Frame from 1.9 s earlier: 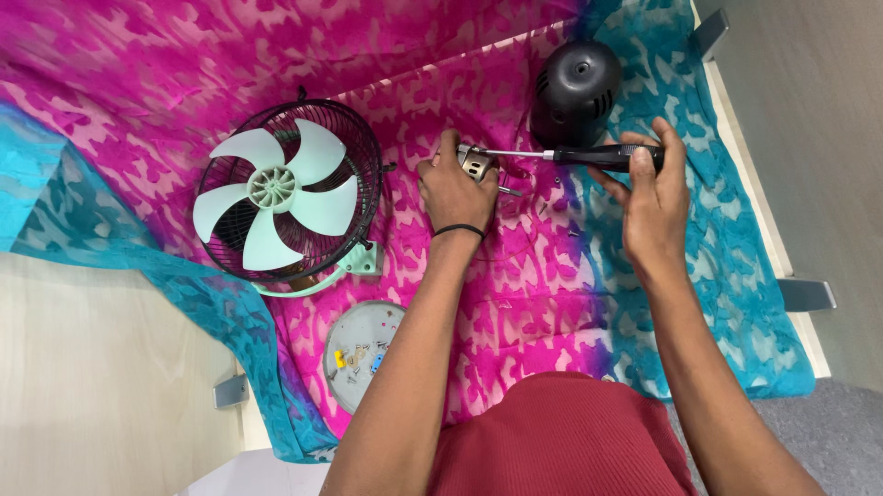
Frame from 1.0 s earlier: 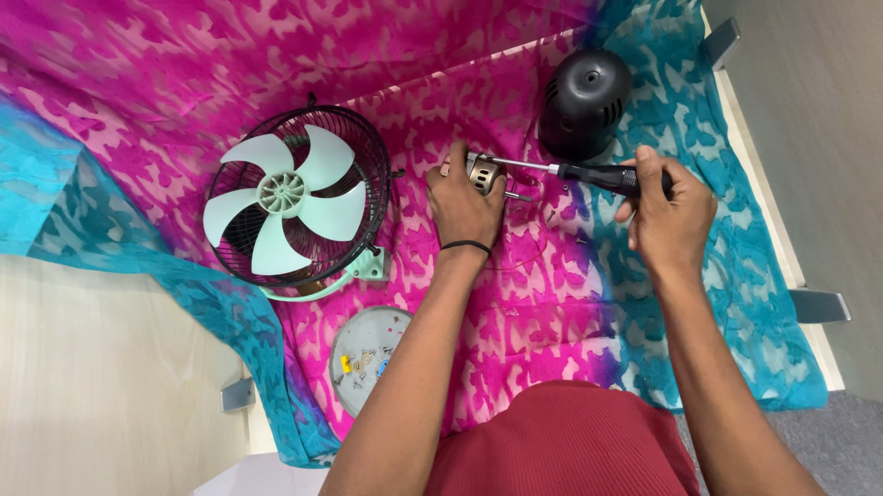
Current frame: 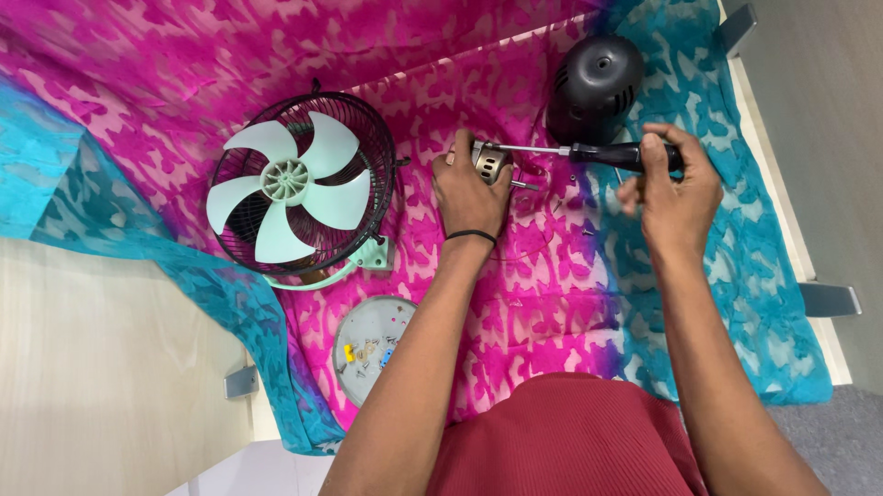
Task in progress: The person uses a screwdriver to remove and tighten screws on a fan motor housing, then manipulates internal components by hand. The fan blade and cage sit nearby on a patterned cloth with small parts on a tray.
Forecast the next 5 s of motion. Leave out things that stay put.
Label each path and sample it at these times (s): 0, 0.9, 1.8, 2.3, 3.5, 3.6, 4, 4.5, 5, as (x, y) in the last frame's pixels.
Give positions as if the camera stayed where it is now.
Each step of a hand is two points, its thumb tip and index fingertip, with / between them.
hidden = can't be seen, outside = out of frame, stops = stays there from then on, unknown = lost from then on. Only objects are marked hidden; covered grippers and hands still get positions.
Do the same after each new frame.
black-handled screwdriver: (588, 153) (586, 148) (584, 158) (585, 146) (590, 164) (594, 164) (602, 167) (601, 176) (603, 184)
left hand: (507, 171)/(468, 131) (509, 170)/(468, 135) (509, 171)/(467, 133) (509, 171)/(469, 133) (518, 181)/(465, 134) (519, 183)/(466, 131) (514, 191)/(482, 135) (508, 210)/(490, 141) (517, 197)/(494, 134)
right hand: (649, 145)/(647, 135) (657, 129)/(643, 127) (654, 145)/(651, 110) (649, 131)/(642, 114) (660, 164)/(644, 149) (664, 164)/(647, 148) (670, 166)/(652, 152) (668, 186)/(652, 171) (666, 196)/(647, 185)

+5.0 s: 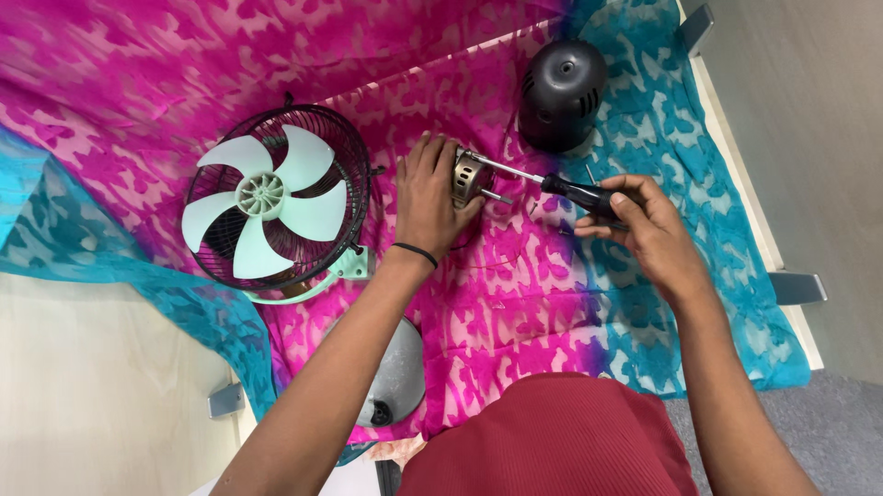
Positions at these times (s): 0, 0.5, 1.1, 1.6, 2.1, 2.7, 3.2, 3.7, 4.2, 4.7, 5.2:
black-handled screwdriver: (559, 186) (557, 190) (555, 180) (550, 165) (552, 164) (548, 158) (556, 147) (557, 148) (553, 152) (564, 141) (560, 141)
right hand: (617, 195)/(601, 185) (614, 192)/(597, 190) (616, 164)/(602, 186) (612, 167)/(622, 162) (626, 167)/(620, 152) (605, 158)/(602, 140) (632, 132)/(628, 120) (619, 116)/(617, 137) (603, 131)/(622, 126) (614, 126)/(617, 115) (625, 142)/(610, 104)

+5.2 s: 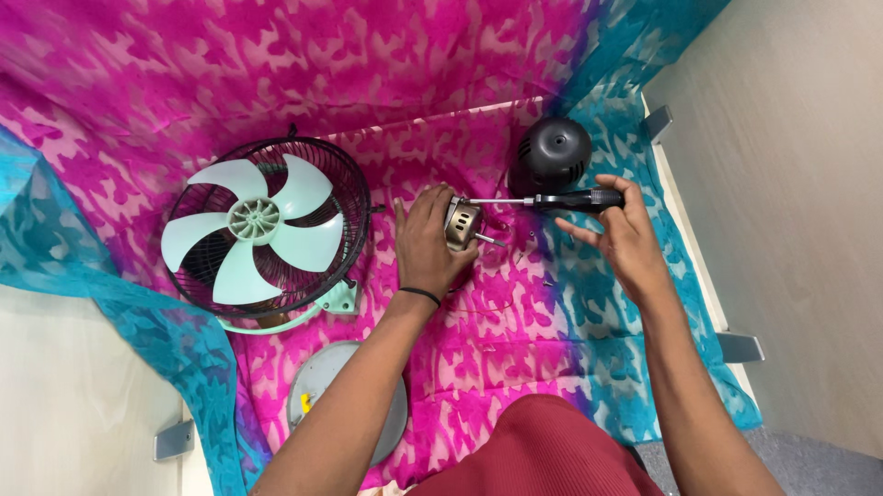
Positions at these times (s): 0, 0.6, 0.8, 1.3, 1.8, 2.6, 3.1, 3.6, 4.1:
black-handled screwdriver: (549, 201) (546, 202) (547, 196) (546, 216) (545, 222) (543, 223) (540, 221) stops
right hand: (607, 209)/(594, 176) (610, 179)/(606, 182) (606, 195)/(603, 176) (609, 209)/(588, 211) (603, 204)/(595, 222) (603, 233)/(585, 228) (595, 233)/(589, 204) (586, 231)/(577, 208) (583, 231)/(571, 215)

